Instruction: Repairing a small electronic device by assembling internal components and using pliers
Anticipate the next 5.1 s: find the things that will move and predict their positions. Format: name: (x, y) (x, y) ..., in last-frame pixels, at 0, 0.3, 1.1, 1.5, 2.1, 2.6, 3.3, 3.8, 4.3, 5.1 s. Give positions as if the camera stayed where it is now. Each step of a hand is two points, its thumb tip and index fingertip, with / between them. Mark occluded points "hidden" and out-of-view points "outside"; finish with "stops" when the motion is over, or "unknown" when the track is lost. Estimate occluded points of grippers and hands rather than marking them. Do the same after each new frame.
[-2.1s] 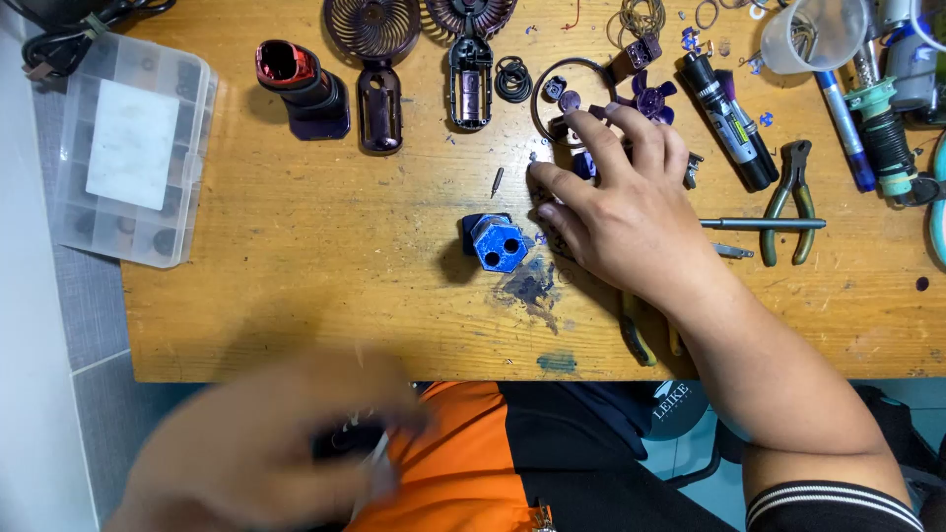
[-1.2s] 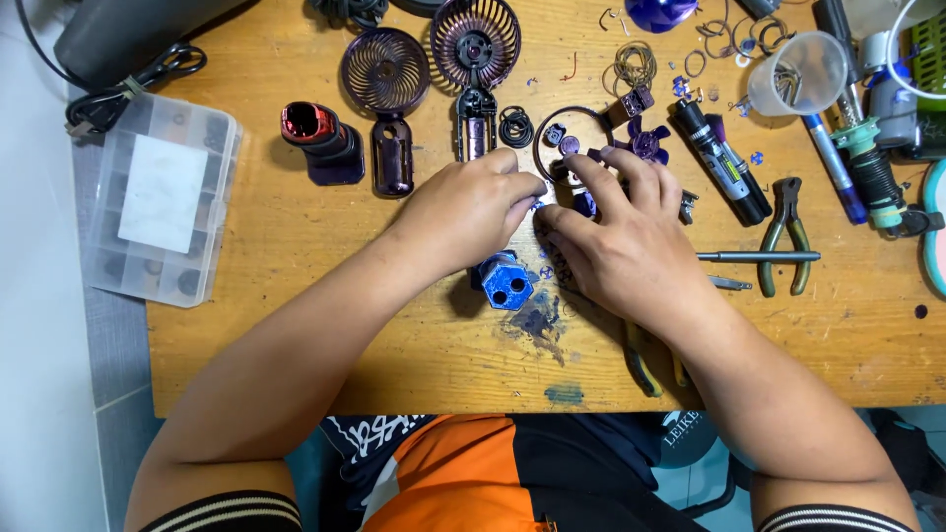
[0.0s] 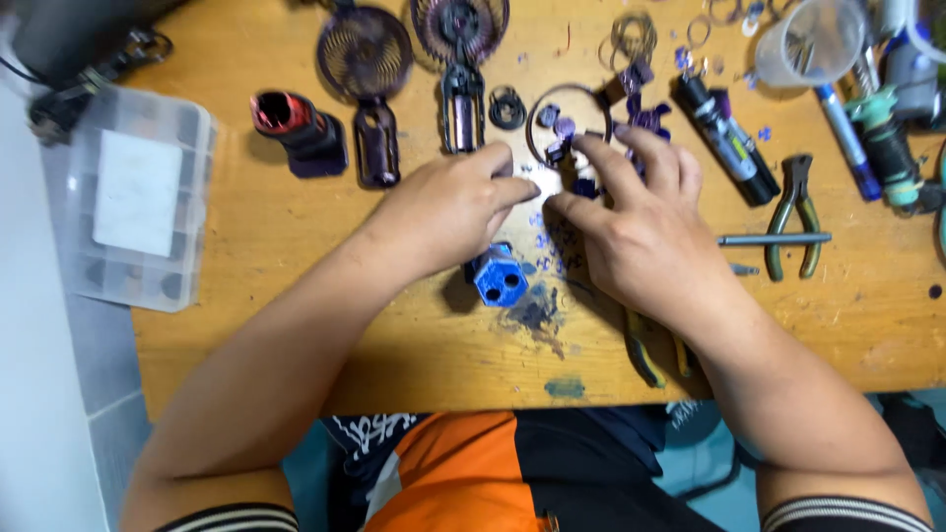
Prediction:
left hand: (513, 206)/(537, 190) (508, 205)/(534, 190) (509, 205)/(534, 188) (507, 199)/(529, 185) (503, 201)/(532, 187) (509, 203)/(530, 188) (511, 203)/(530, 184) (509, 204)/(530, 180) (505, 200)/(530, 181) (505, 191)/(524, 174)
right hand: (586, 224)/(557, 200) (586, 221)/(554, 185) (581, 208)/(575, 182) (599, 208)/(587, 195) (589, 206)/(573, 186) (598, 194)/(578, 180) (584, 201)/(570, 180) (577, 203)/(569, 186) (609, 208)/(587, 201) (591, 201)/(588, 188)

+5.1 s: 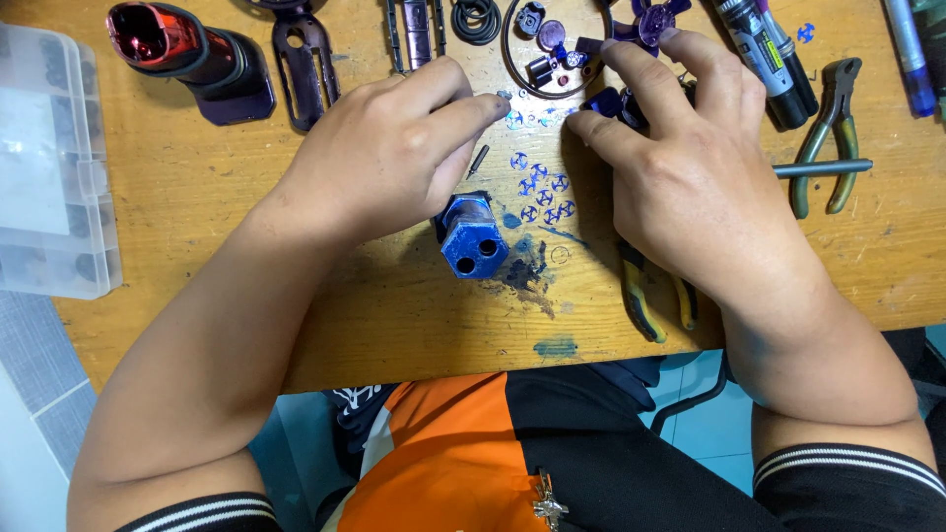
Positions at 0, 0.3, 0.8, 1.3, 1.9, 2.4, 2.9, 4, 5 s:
small blue cube component: (603, 103) (603, 103) (603, 103) (611, 95) (606, 91) (606, 91) (605, 85) (589, 27) (589, 31)
right hand: (584, 134)/(580, 117) (572, 135)/(572, 114) (618, 191)/(570, 175) (635, 141)/(613, 120) (606, 138)/(593, 116) (606, 135)/(590, 111) (637, 111)/(614, 82) (583, 47)/(601, 28) (583, 227)/(581, 186)

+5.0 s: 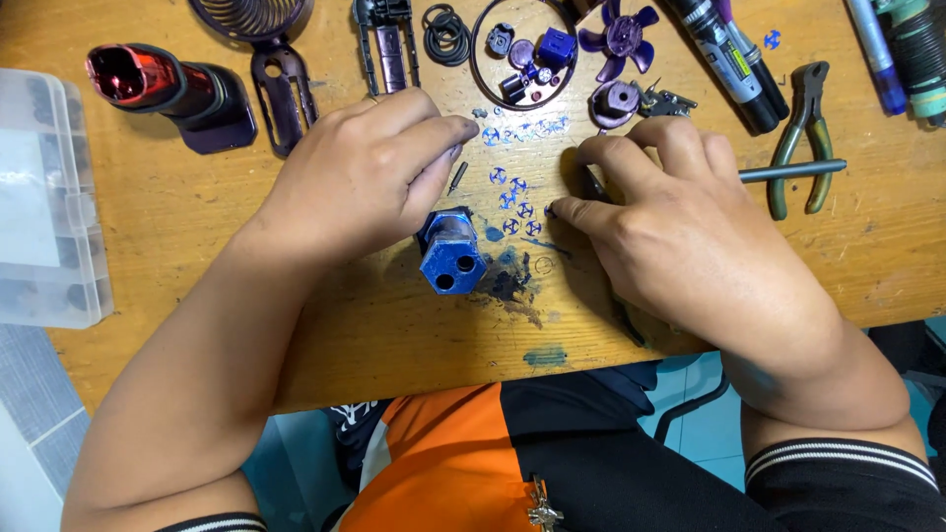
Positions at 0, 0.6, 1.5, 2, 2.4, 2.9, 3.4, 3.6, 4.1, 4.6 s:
long-nose pliers with yellow and black handles: (618, 296) (618, 296) (618, 296) (618, 296) (626, 281) (619, 268) stops
tiny blue rotor lamination: (551, 211) (557, 158) (558, 146) stops
tiny blue rotor lamination: (517, 186) (517, 186) (517, 186) (517, 186) (517, 186) (518, 187) (542, 151) stops
right hand: (560, 238)/(558, 198) (571, 203)/(572, 146) (570, 194)/(574, 134) (585, 194)/(594, 132) (606, 217)/(626, 191) (560, 235)/(525, 185) (560, 224)/(546, 151) (558, 231)/(546, 155) (549, 229)/(545, 149) (546, 236)/(544, 150)

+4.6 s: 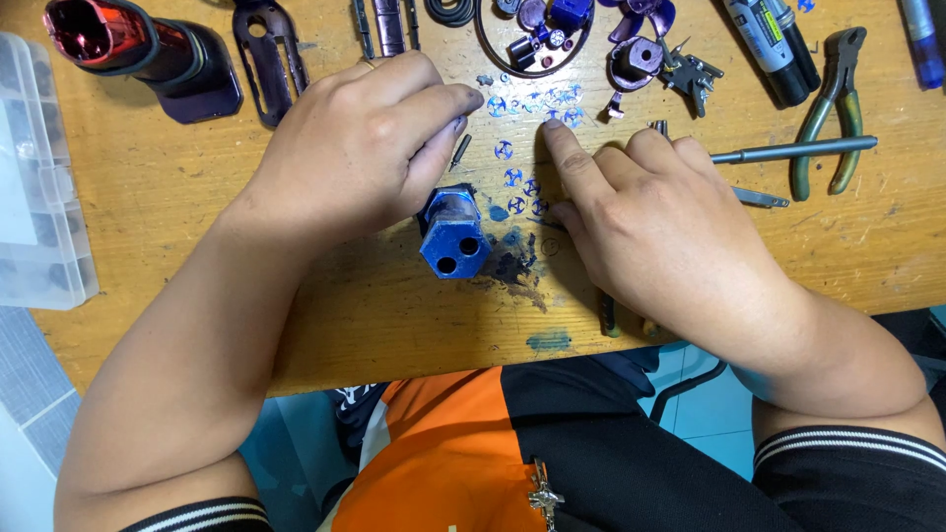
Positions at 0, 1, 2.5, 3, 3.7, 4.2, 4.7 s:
tiny blue rotor lamination: (513, 177) (516, 171) (531, 131) (534, 122) stops
tiny blue rotor lamination: (504, 149) (504, 149) (504, 149) (504, 149) (503, 141) (512, 125) (516, 124)
right hand: (553, 214)/(554, 119) (541, 230)/(521, 170) (526, 236)/(538, 130) (521, 231)/(539, 123) (506, 238)/(508, 141) (504, 234)/(516, 128) (506, 232)/(519, 124)

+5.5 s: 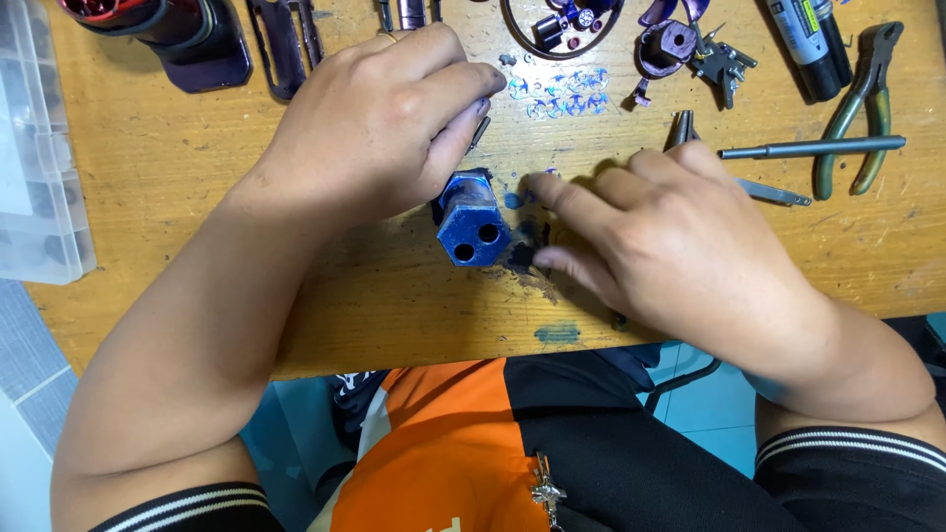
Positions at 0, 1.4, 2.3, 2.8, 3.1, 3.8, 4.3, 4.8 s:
round purple motor housing: (667, 47) (667, 47) (667, 47) (667, 47) (667, 47) (667, 47) (696, 20) (701, 20)
tiny blue rotor lamination: (531, 192) (513, 114) stops
tiny blue rotor lamination: (551, 177) (551, 177) (551, 177) (575, 132) (612, 111) (613, 99) (619, 95) (623, 70)
right hand: (539, 255)/(538, 174) (510, 227)/(518, 118) (586, 177)/(590, 150) (577, 202)/(577, 134) (602, 191)/(620, 124) (619, 175)/(624, 91) (641, 143)/(669, 81) (629, 146)/(636, 65)

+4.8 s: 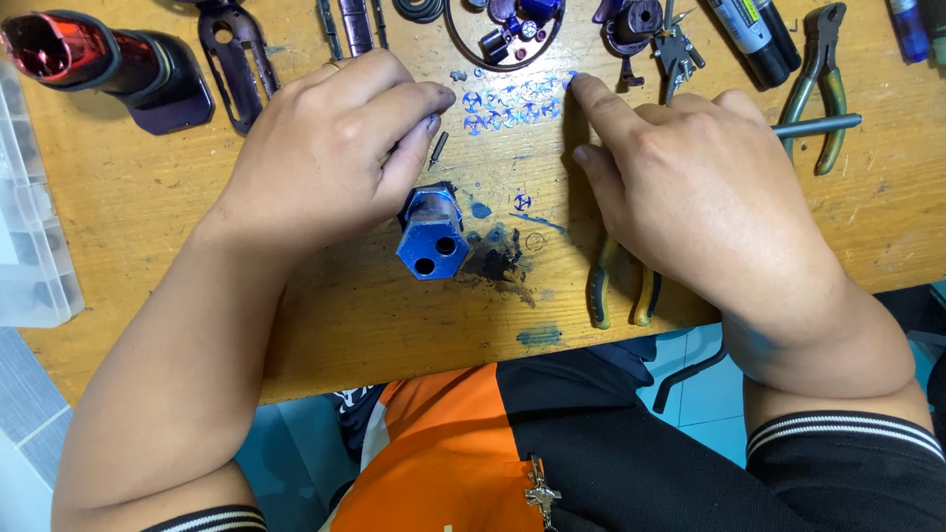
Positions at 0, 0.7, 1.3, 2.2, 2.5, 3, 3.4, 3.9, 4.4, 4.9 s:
tiny blue rotor lamination: (522, 201) (522, 201) (524, 204) (570, 114) (572, 112) stops
right hand: (586, 149)/(586, 72) (562, 194)/(545, 164) (559, 244)/(524, 193) (575, 203)/(574, 114) (575, 200)/(579, 112) (576, 189)/(579, 101) (588, 160)/(590, 74) (587, 150)/(583, 71) (588, 157)/(595, 100) (583, 154)/(589, 66)

